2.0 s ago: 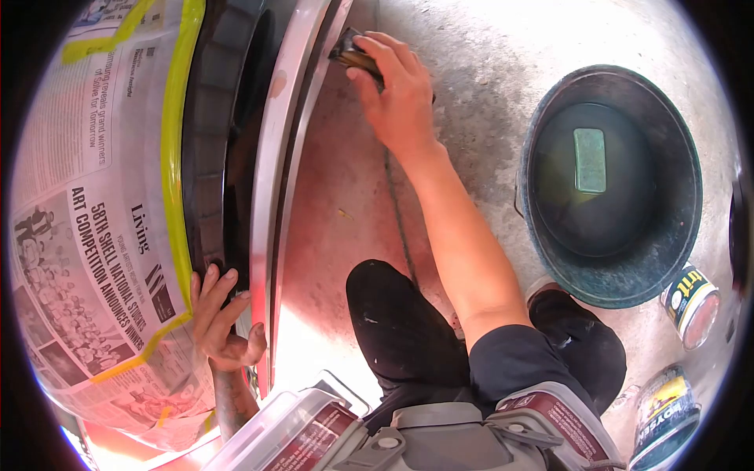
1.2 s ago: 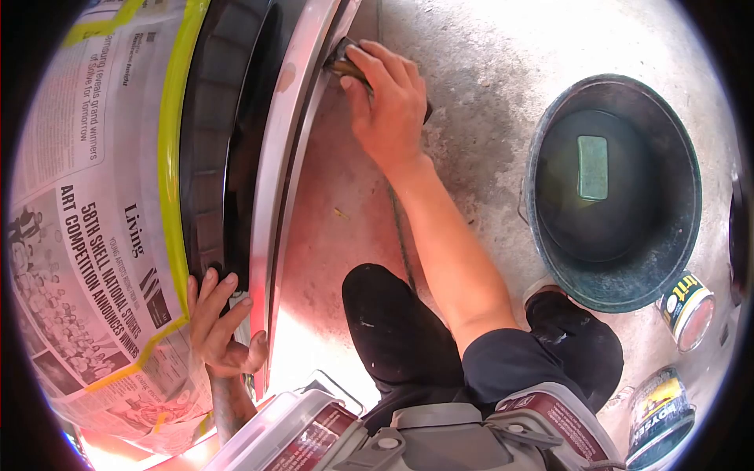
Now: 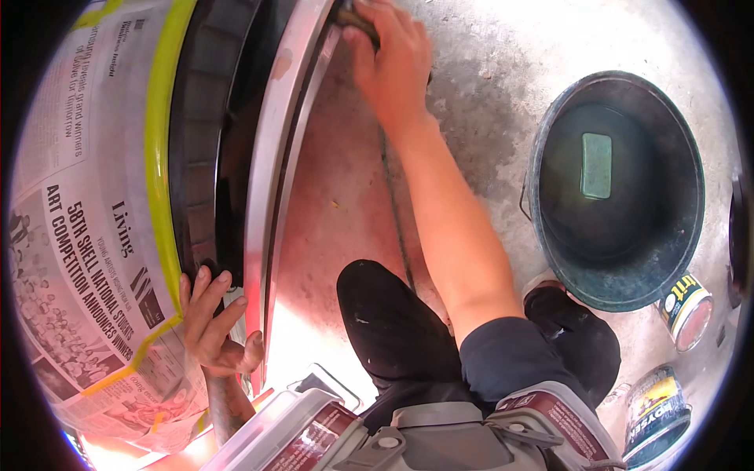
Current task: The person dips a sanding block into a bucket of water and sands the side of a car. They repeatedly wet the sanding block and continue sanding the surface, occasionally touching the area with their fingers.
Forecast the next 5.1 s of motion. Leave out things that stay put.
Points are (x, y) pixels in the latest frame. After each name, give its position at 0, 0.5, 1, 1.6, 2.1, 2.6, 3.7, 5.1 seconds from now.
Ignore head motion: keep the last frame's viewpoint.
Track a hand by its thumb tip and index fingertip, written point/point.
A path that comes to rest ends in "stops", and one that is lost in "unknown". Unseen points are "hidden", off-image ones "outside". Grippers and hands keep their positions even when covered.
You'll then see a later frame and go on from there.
black sanding block wrapped in sandpaper: (371, 33) (368, 53) (378, 29) (392, 61) (381, 97) (362, 49) (338, 76) (377, 15)
right hand: (349, 41)/(355, 17) (349, 52)/(351, 25) (358, 43)/(361, 17) (366, 60)/(362, 7) (356, 96)/(350, 47) (347, 50)/(367, 24) (342, 65)/(354, 43) (358, 28)/(376, 3)

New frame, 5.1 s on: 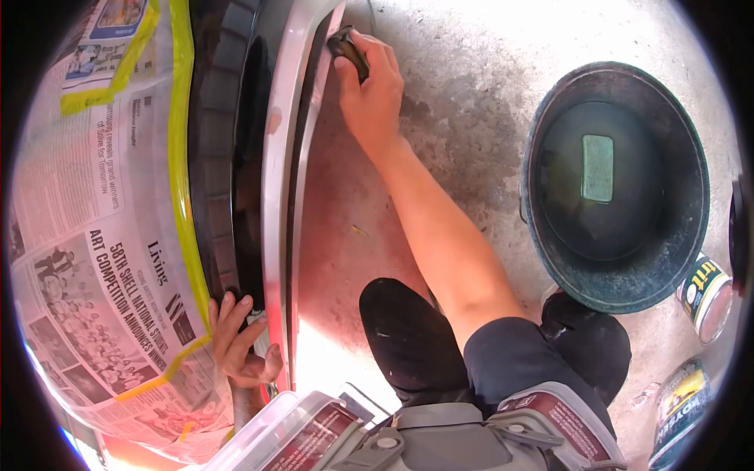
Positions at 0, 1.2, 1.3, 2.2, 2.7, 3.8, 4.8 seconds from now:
black sanding block wrapped in sandpaper: (355, 57) (368, 75) (368, 94) (372, 67) (341, 101) (613, 159) (387, 42)
right hand: (340, 71)/(352, 45) (352, 84)/(339, 59) (352, 93)/(335, 67) (353, 77)/(337, 50) (337, 104)/(339, 77) (609, 183)/(592, 140) (385, 66)/(359, 31)

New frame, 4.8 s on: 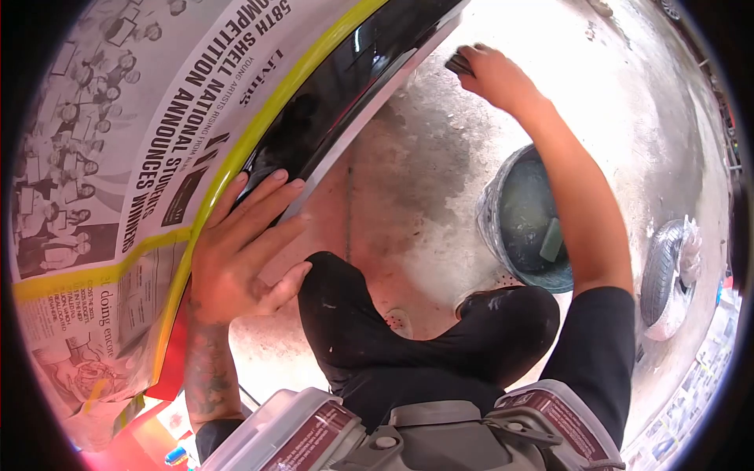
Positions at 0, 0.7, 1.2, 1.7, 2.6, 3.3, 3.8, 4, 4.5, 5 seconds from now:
black sanding block wrapped in sandpaper: (471, 68) (431, 104) (448, 95) (434, 103) (418, 111) (410, 98) (420, 103) (423, 92) (415, 88) (427, 78)
right hand: (460, 80)/(456, 50) (428, 116)/(412, 62) (447, 103)/(451, 44) (432, 109)/(420, 56) (406, 102)/(443, 57) (398, 100)/(424, 54) (404, 101)/(434, 81) (412, 91)/(432, 81) (408, 82)/(425, 74) (419, 70)/(437, 63)

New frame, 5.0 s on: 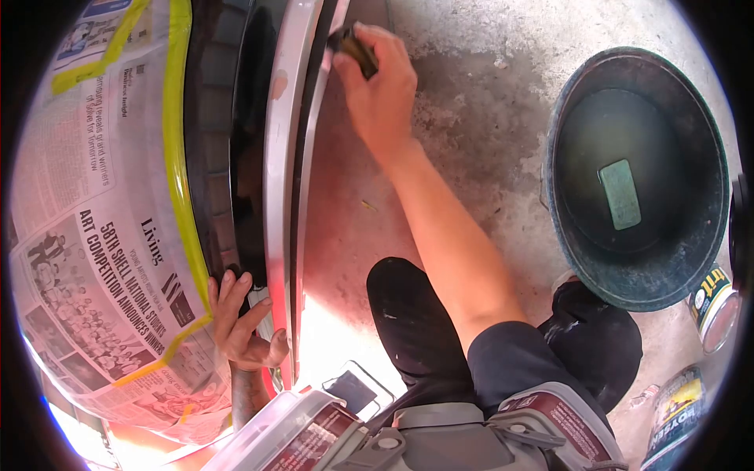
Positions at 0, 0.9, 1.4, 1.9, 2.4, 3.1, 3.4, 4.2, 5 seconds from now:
black sanding block wrapped in sandpaper: (359, 57) (378, 47) (378, 73) (389, 44) (386, 57) (380, 47) (375, 45) (376, 60) (367, 78)
right hand: (341, 57)/(358, 30) (353, 55)/(351, 23) (355, 73)/(341, 44) (360, 54)/(343, 27) (358, 60)/(341, 33) (350, 56)/(338, 26) (348, 48)/(342, 15) (347, 57)/(340, 25) (344, 72)/(340, 41)

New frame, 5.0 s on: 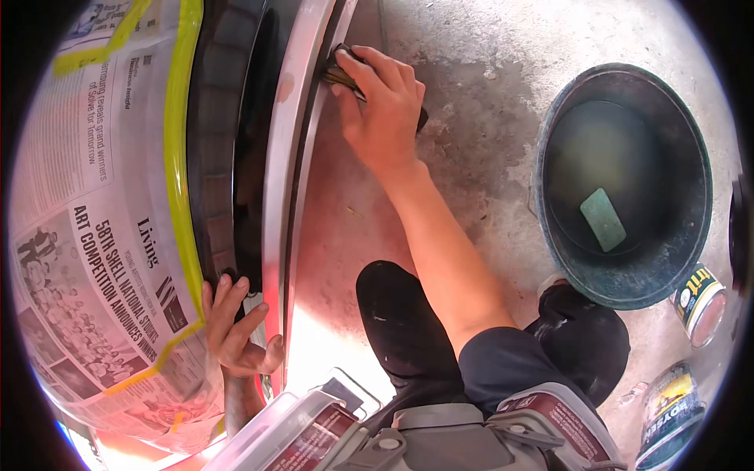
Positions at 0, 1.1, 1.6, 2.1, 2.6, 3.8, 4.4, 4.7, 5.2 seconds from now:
black sanding block wrapped in sandpaper: (368, 86) (344, 75) (344, 88) (365, 50) (382, 50) (394, 87) (394, 106) (396, 113) (389, 99)
right hand: (345, 79)/(344, 48) (346, 59)/(357, 39) (340, 71)/(353, 50) (348, 60)/(364, 33) (356, 57)/(356, 25) (366, 79)/(345, 28) (365, 102)/(335, 53) (369, 108)/(334, 62) (361, 89)/(341, 41)

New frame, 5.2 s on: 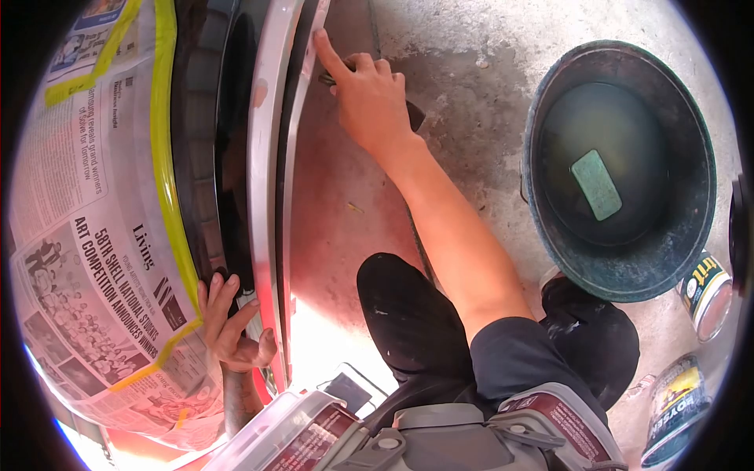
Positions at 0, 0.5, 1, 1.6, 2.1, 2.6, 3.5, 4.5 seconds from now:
black sanding block wrapped in sandpaper: (370, 94) (355, 80) (352, 107) (344, 30) (332, 71) (560, 35) outside (300, 78)
right hand: (343, 86)/(316, 41) (336, 82)/(327, 33) (332, 108)/(318, 61) (326, 43)/(343, 18) (319, 66)/(336, 42) (506, 19)/(492, 1) outside (289, 41)/(317, 32)

